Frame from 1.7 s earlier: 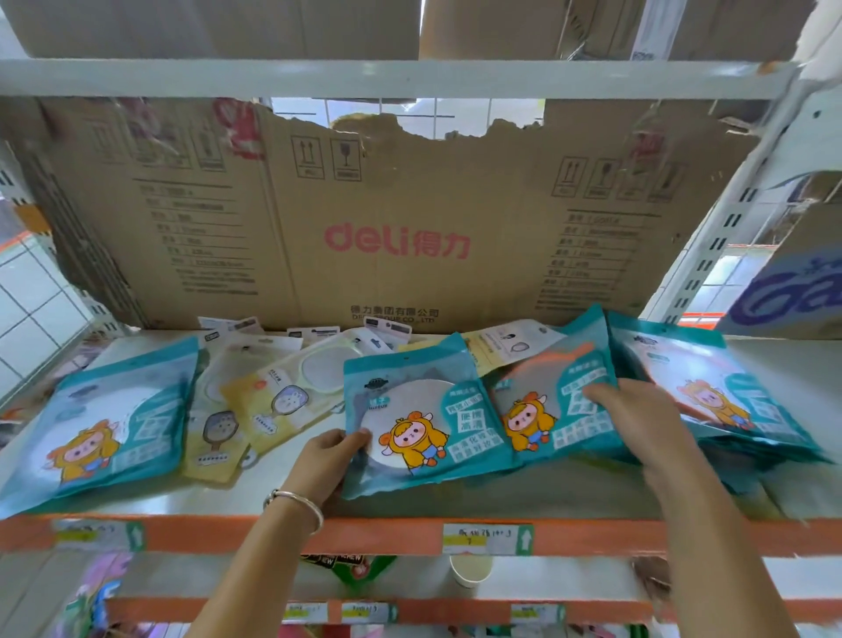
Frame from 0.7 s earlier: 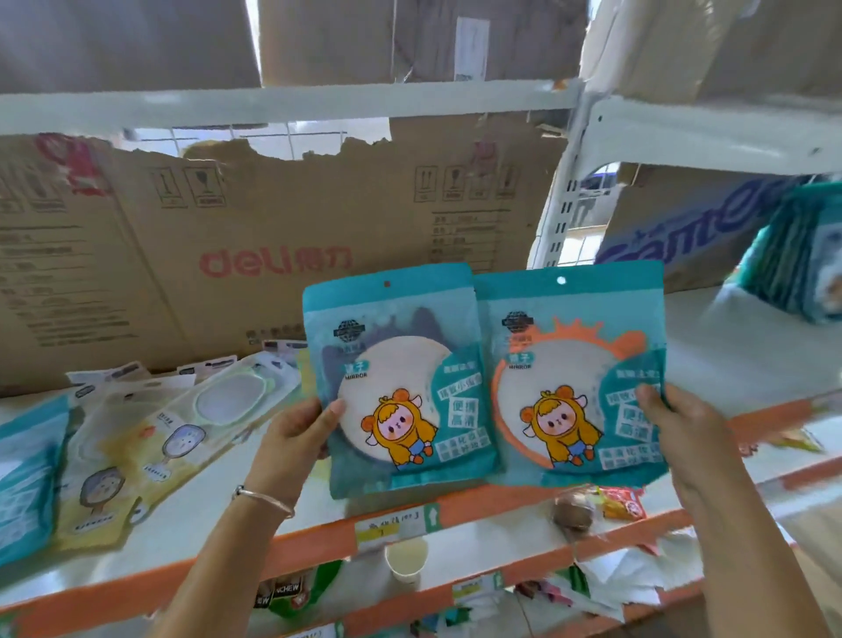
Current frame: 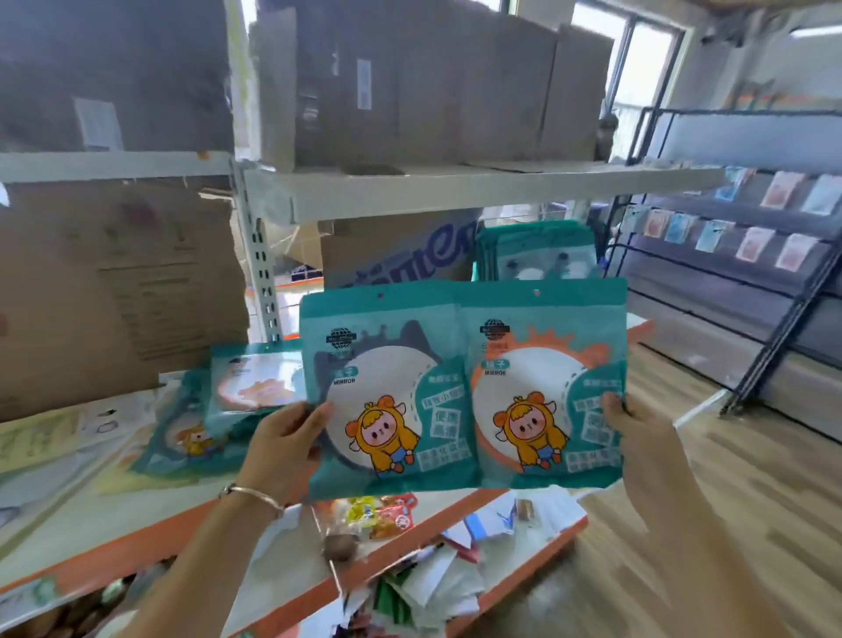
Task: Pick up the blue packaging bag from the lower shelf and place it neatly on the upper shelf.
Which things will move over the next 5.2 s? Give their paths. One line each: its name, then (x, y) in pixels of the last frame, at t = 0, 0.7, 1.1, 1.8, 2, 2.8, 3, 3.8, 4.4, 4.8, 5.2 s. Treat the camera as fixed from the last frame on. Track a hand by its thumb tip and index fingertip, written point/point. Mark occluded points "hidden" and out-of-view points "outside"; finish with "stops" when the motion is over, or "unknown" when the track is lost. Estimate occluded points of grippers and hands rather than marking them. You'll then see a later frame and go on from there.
teal bag with gray mirror: (388, 391) (515, 330) (548, 311) (562, 295) (553, 293) (526, 289) (523, 286) (533, 287) stops
teal bag with orange mirror: (545, 384) (637, 325) (654, 302) (628, 280) (616, 278) (577, 274) (575, 276) (585, 275) (592, 277) stops
left hand: (329, 407)/(336, 426) (480, 340)/(485, 352) (521, 322)/(527, 331) (545, 309)/(556, 314) (536, 303)/(545, 307) (528, 310)/(509, 304) (525, 307)/(504, 300) (525, 308)/(508, 289) (566, 357)/(551, 345) (626, 390)/(599, 379) (613, 448)/(571, 441)
right hand: (601, 396)/(585, 401) (679, 341)/(666, 341) (686, 312)/(678, 312) (647, 285)/(640, 287) (635, 282)/(627, 284) (587, 293)/(592, 287) (586, 295)/(592, 288) (603, 314)/(606, 302) (635, 343)/(619, 329) (663, 371)/(644, 355) (638, 393)/(609, 400)

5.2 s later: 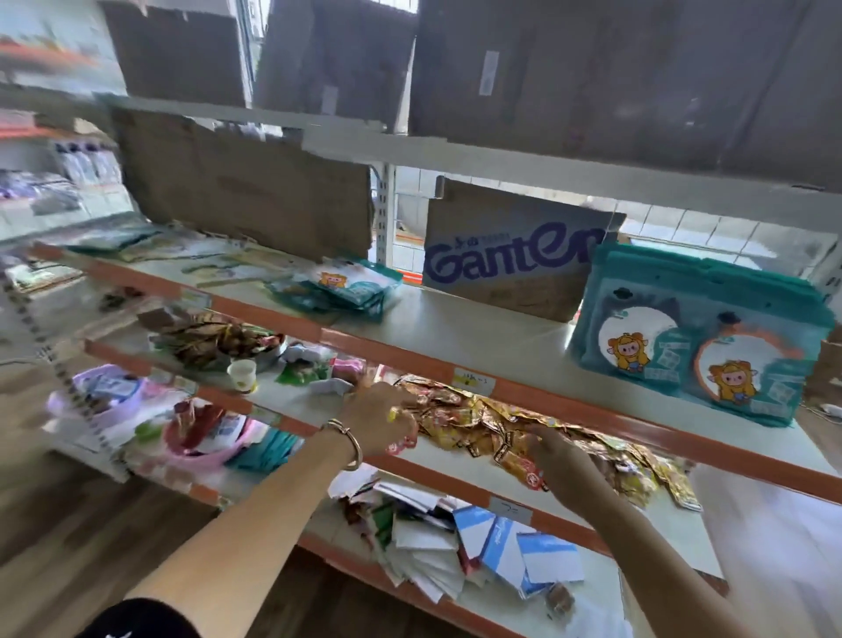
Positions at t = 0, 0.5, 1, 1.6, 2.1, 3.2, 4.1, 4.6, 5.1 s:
teal bag with orange mirror: (349, 280) (349, 280) (349, 280) (355, 288) (312, 287) (315, 296) (373, 291) (506, 348) (585, 344)
teal bag with orange mirror: hidden hidden hidden hidden (349, 264) (349, 276) (424, 301) (592, 388) (703, 388)
left hand: (420, 421)/(415, 404) (238, 364)/(252, 352) (277, 316)/(285, 306) (302, 264)/(300, 266) (274, 269)/(268, 282) (277, 288)/(265, 292) (331, 276)/(330, 285) (453, 332)/(448, 341) (535, 334)/(531, 344)
right hand: (528, 427)/(521, 428) (346, 368)/(352, 375) (353, 311)/(354, 316) (360, 291)/(374, 289) (322, 281)/(323, 274) (362, 284)/(363, 286) (445, 315)/(440, 322) (627, 416)/(628, 409) (745, 423)/(738, 413)

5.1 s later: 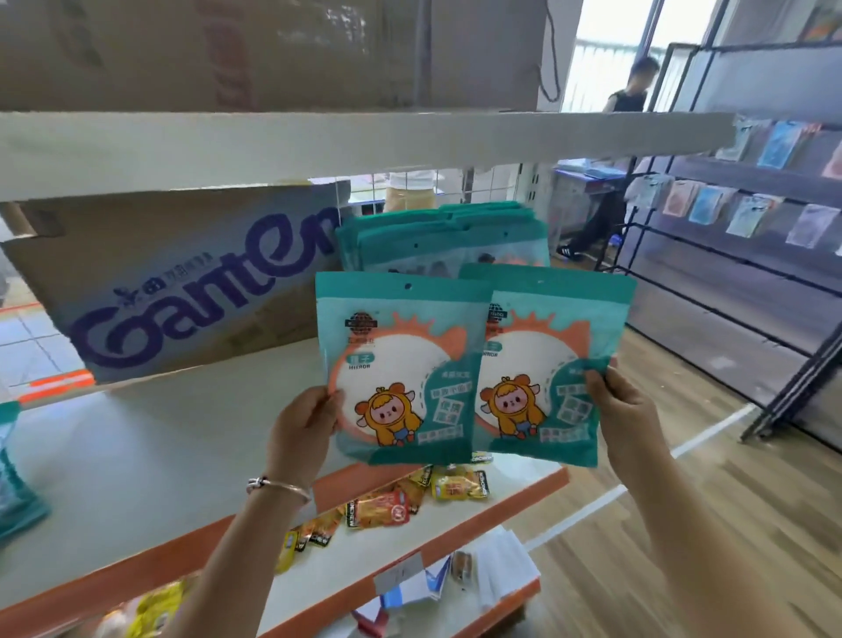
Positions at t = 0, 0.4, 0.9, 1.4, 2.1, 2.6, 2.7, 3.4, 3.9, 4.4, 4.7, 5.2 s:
teal bag with orange mirror: (401, 367) (431, 335) (428, 321) (428, 316) (427, 309) (431, 304) (430, 303) (431, 312) stops
teal bag with orange mirror: (543, 364) (556, 306) (536, 290) (526, 293) (523, 281) stops
left hand: (338, 396)/(344, 417) (378, 360)/(385, 375) (425, 365)/(403, 364) (428, 372)/(391, 359) (426, 359)/(386, 347) (422, 356)/(382, 339) (423, 355)/(381, 338) (390, 399)/(375, 389) (394, 508)/(385, 476) outside outside outside
right hand: (587, 378)/(577, 371) (592, 313)/(585, 312) (564, 294)/(556, 293) (531, 344)/(555, 296) (528, 324)/(543, 305) (467, 331)/(463, 344) (463, 332)/(458, 341) (473, 373)/(462, 360) (507, 430)/(489, 400) (431, 560)/(399, 536) outside outside

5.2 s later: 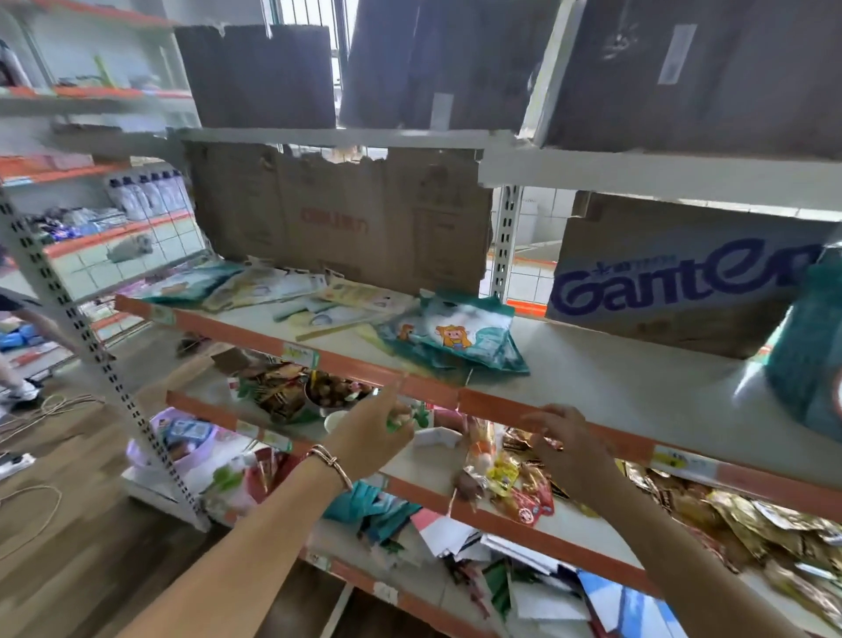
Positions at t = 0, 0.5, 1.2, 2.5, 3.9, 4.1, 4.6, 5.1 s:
teal bag with green mirror: (463, 329) (463, 329) (435, 345) (436, 346) outside outside outside outside
teal bag with orange mirror: hidden hidden (492, 323) (498, 326) outside outside outside outside
left hand: (412, 422)/(405, 368) (416, 345)/(402, 324) (388, 362)/(380, 362) (399, 336)/(398, 340) (817, 438)/(824, 451) outside outside outside/(808, 397)
right hand: (531, 443)/(518, 426) (505, 366)/(506, 356) (483, 360)/(479, 357) (519, 340)/(511, 349) outside outside outside outside

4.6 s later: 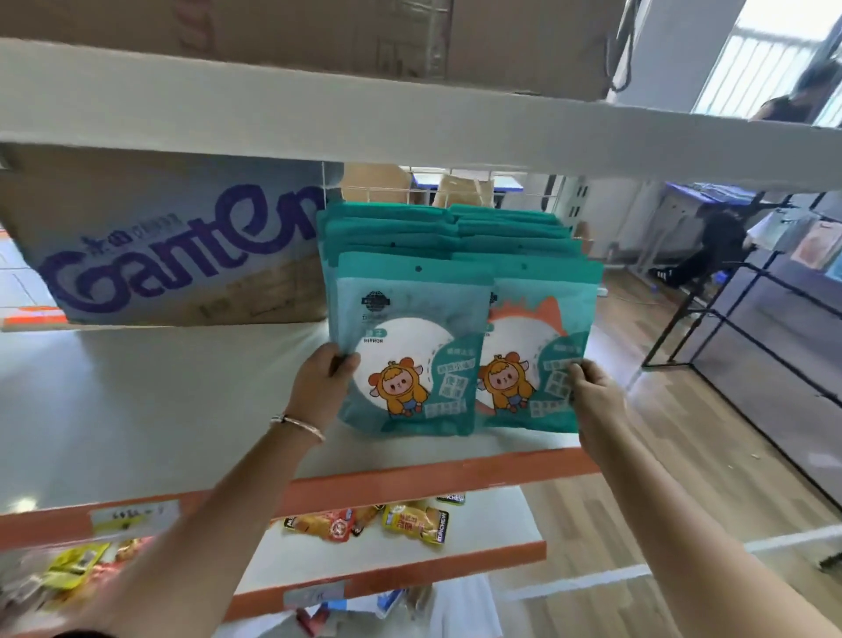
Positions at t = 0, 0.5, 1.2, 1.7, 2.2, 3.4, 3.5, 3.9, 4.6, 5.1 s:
teal bag with green mirror: (412, 345) (396, 330) (406, 331) (405, 333) (405, 333) hidden hidden hidden hidden hidden
teal bag with orange mirror: (533, 345) (528, 325) (529, 321) (529, 332) (529, 332) hidden hidden hidden hidden hidden
left hand: (356, 356)/(353, 368) (384, 382)/(344, 356) (384, 392)/(359, 357) (402, 464)/(376, 418) outside/(240, 576) unknown
right hand: (571, 369)/(558, 367) (529, 377)/(558, 345) (533, 376)/(560, 342) (538, 446)/(529, 412) (446, 584)/(456, 511) outside outside outside outside outside

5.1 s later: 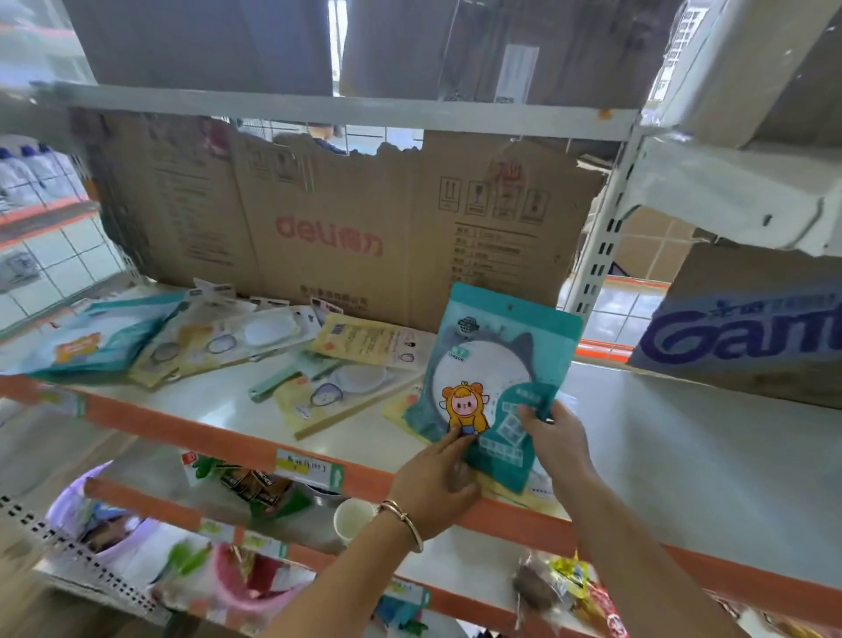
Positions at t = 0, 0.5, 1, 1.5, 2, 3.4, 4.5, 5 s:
teal bag with gray mirror: (491, 383) (438, 386) (275, 385) (115, 339) (105, 357) (152, 373) (424, 397) (722, 562)
teal bag with blue-gray mirror: (103, 335) (103, 335) (103, 335) (121, 317) (139, 299) (248, 362) (593, 497) outside
left hand: (478, 476)/(477, 425) (383, 396)/(382, 408) (207, 401)/(212, 408) (34, 355)/(37, 365) (22, 373)/(35, 394) (78, 352)/(76, 369) (335, 395)/(333, 407) (624, 564)/(637, 587)
right hand: (525, 407)/(521, 402) (486, 387)/(477, 388) (314, 373)/(307, 381) (135, 355)/(108, 360) (105, 348)/(80, 352) (235, 344)/(244, 354) (667, 560)/(637, 551) outside

